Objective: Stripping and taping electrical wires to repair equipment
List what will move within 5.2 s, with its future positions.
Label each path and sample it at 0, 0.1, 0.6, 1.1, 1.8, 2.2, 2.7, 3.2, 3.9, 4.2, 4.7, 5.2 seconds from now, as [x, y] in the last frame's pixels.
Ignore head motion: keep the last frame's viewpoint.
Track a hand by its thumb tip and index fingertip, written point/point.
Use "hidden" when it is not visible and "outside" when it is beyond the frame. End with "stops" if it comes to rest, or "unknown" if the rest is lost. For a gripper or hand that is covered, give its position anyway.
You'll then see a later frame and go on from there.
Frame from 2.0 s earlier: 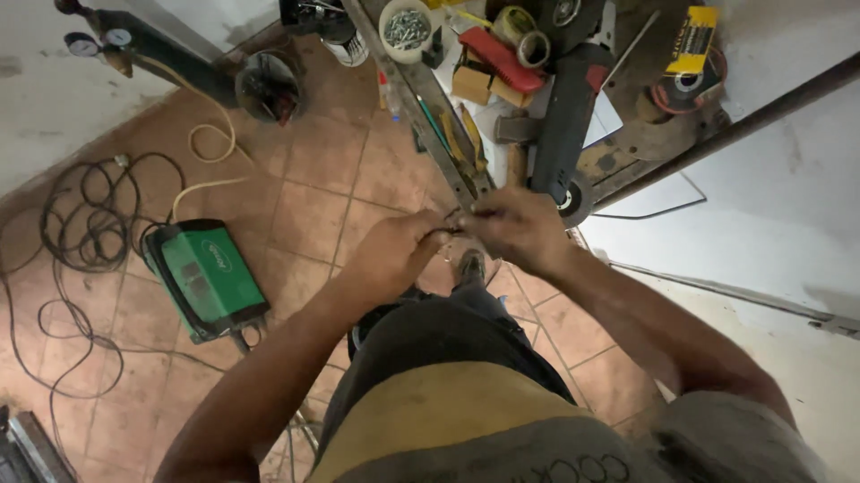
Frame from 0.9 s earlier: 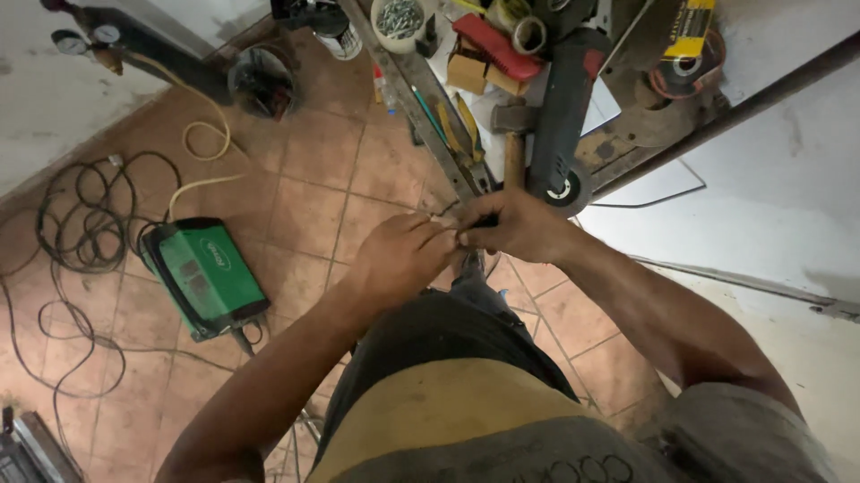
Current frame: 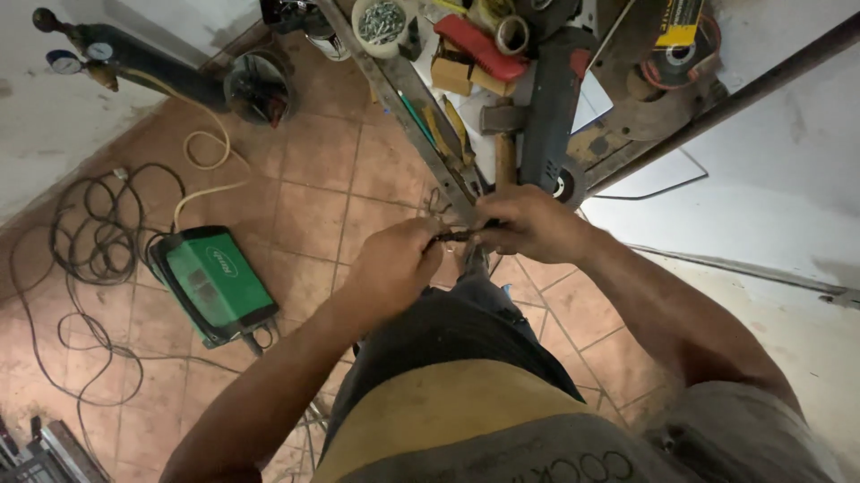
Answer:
black power cord: [457, 236] [458, 231] [452, 239] [468, 242] [466, 237] [470, 239] [461, 229] [421, 262] [468, 316] [490, 313] [488, 313] [497, 315]
left hand: [445, 244]/[435, 239] [443, 239]/[446, 239] [442, 243]/[454, 250] [456, 249]/[449, 250] [458, 229]/[445, 249] [473, 240]/[452, 251] [420, 241]/[422, 268] [385, 278]/[394, 268] [479, 328]/[467, 327] [501, 318]/[474, 329] [491, 319]/[478, 321] [498, 337]/[496, 330]
right hand: [472, 244]/[467, 231] [476, 239]/[469, 219] [462, 259]/[454, 255] [463, 237]/[463, 247] [471, 249]/[458, 223] [475, 232]/[477, 235] [523, 209]/[503, 209] [426, 282]/[428, 276] [456, 342]/[452, 332] [482, 341]/[474, 343] [516, 335]/[498, 327] [505, 335]/[510, 329]

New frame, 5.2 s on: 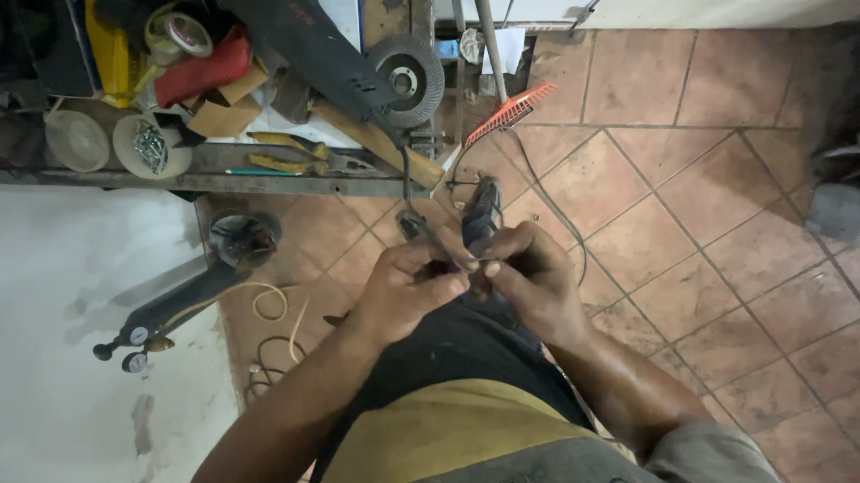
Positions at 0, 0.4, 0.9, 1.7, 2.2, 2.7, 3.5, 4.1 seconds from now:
black power cord: [457, 262] [450, 264] [445, 273] [453, 249] stops
left hand: [477, 280]/[470, 275] [466, 276]/[469, 271] [450, 282]/[446, 273] [449, 245]/[452, 239] [468, 252]/[466, 256] [468, 254]/[467, 246] [470, 250]/[459, 268] [479, 248]/[465, 262]
right hand: [484, 269]/[485, 256] [481, 278]/[476, 264] [474, 287]/[470, 271] [482, 270]/[472, 278] [477, 281]/[472, 295] [488, 286]/[482, 305] [482, 271]/[480, 298] [474, 278]/[471, 264]

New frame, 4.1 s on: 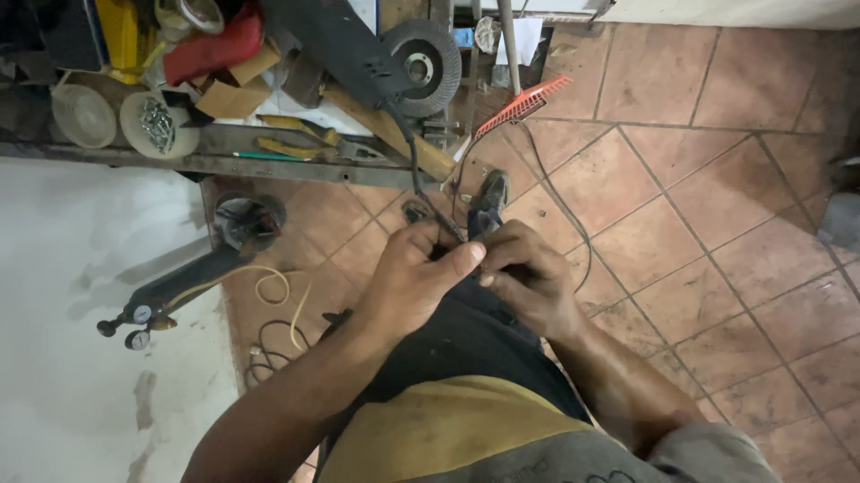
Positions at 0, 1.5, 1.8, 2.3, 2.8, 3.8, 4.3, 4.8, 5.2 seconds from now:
black power cord: [464, 241] [473, 250] [474, 247] [474, 249] [472, 241] [478, 253] [457, 249] [332, 222] [332, 222]
left hand: [487, 247]/[472, 260] [491, 262]/[473, 271] [496, 258]/[482, 263] [494, 262]/[476, 268] [478, 238]/[470, 261] [481, 252]/[488, 260] [474, 256]/[470, 264] [289, 198]/[303, 201] [110, 168]/[140, 196]
right hand: [481, 277]/[478, 262] [484, 276]/[490, 258] [483, 277]/[492, 260] [479, 285]/[490, 267] [498, 257]/[500, 244] [498, 262]/[503, 264] [487, 284]/[478, 271] [386, 254]/[384, 239] [284, 242]/[283, 228]

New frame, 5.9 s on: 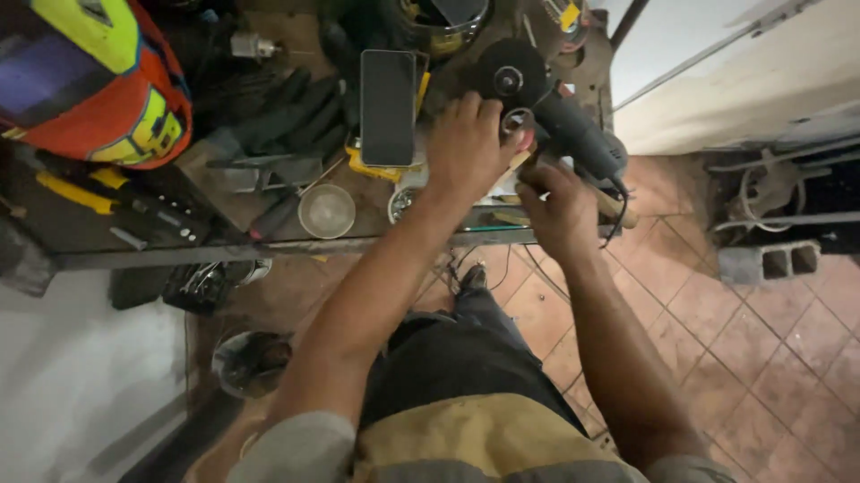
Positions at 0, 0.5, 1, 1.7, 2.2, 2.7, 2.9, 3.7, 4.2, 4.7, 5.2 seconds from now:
black electrical tape roll: [517, 125] [478, 174] [572, 306] outside outside outside outside outside outside [832, 470] [813, 474]
red utility knife: [525, 140] [565, 223] [611, 320] outside outside outside outside hidden hidden hidden outside
left hand: [520, 137]/[496, 110] [492, 197]/[475, 170] [575, 327]/[566, 305] outside/[808, 481] outside outside outside outside outside outside outside/[804, 479]
right hand: [516, 187]/[524, 175] [463, 163]/[473, 151] [574, 329]/[591, 287] outside/[809, 467] outside outside outside outside outside outside outside

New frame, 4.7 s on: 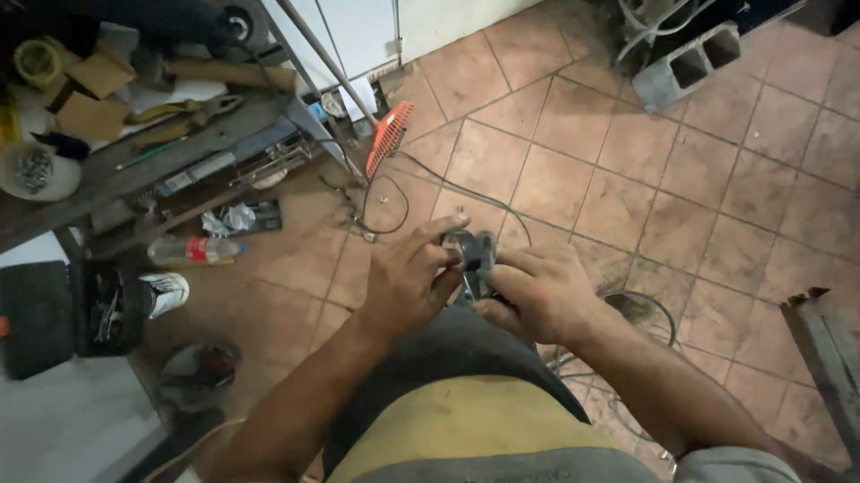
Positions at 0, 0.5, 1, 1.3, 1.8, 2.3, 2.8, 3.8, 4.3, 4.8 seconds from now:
black electrical tape roll: [460, 250] [427, 256] [430, 206] [409, 177] [401, 180] [391, 158] [379, 152] [453, 183] [435, 200] [421, 138]
red utility knife: hidden [520, 259] [485, 313] [510, 327] [573, 315] [514, 322] [467, 297] [501, 220] [651, 66] [482, 156]
left hand: [473, 259]/[463, 259] [434, 282]/[416, 272] [426, 225]/[426, 209] [403, 192]/[401, 188] [399, 199]/[395, 187] [386, 174]/[398, 185] [390, 167]/[395, 163] [459, 218]/[467, 193] [458, 227]/[450, 215] [454, 156]/[447, 132]
right hand: [471, 305]/[497, 292] [449, 295]/[467, 241] [456, 309]/[461, 308] [471, 338]/[474, 324] [516, 333]/[517, 316] [464, 339]/[473, 328] [438, 330]/[428, 243] [504, 237]/[511, 199] [590, 143]/[591, 132] [489, 144]/[493, 120]

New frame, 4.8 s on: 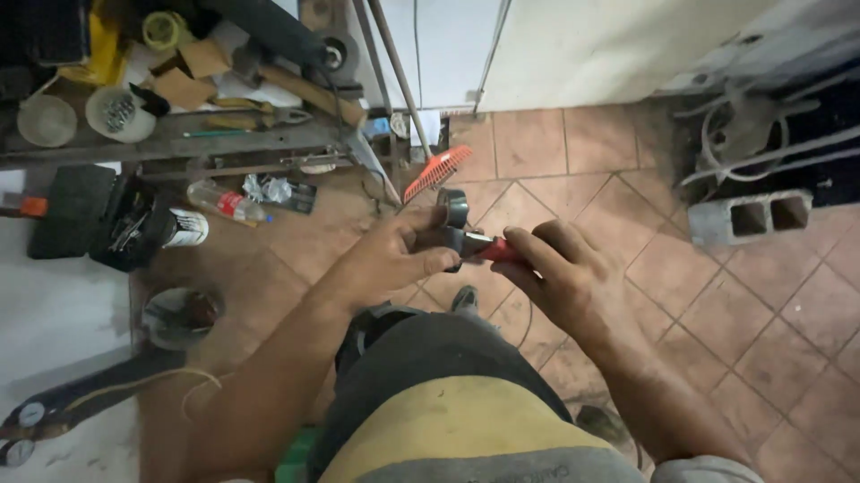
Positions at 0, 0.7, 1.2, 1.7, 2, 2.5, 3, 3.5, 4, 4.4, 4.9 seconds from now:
black power cord: [376, 201] [376, 201] [376, 201] [376, 201] [379, 195] [384, 183] [380, 192] [368, 176] [381, 165] [383, 171] [392, 151]
black electrical tape roll: [453, 208] [254, 146] [193, 128] [153, 39] [141, 64] [141, 64] hidden hidden hidden hidden hidden
red utility knife: [499, 250] [309, 120] [88, 5] [88, 5] [88, 5] [88, 5] hidden hidden hidden hidden hidden
strip of black tape: [453, 255] [174, 161] [89, 142] [55, 97] [145, 109] [383, 113] [402, 152] [394, 164] [367, 105] [358, 84] [355, 86]
left hand: [462, 255]/[467, 228] [157, 168]/[201, 129] [76, 128]/[119, 99] [74, 122]/[10, 44] [141, 105]/[92, 41] [331, 171]/[329, 158] [345, 167]/[345, 173] [318, 143]/[341, 152] [323, 130]/[324, 126] [321, 113]/[313, 122] [327, 107]/[314, 98]
right hand: [498, 256]/[509, 239] [257, 123]/[262, 83] [82, 112]/[24, 65] [67, 40]/outside [168, 106]/[182, 108] [390, 79]/[392, 81] [403, 158]/[400, 155] [374, 162]/[376, 167] [359, 92]/[363, 105] [353, 62]/[359, 78] [357, 53]/[365, 68]

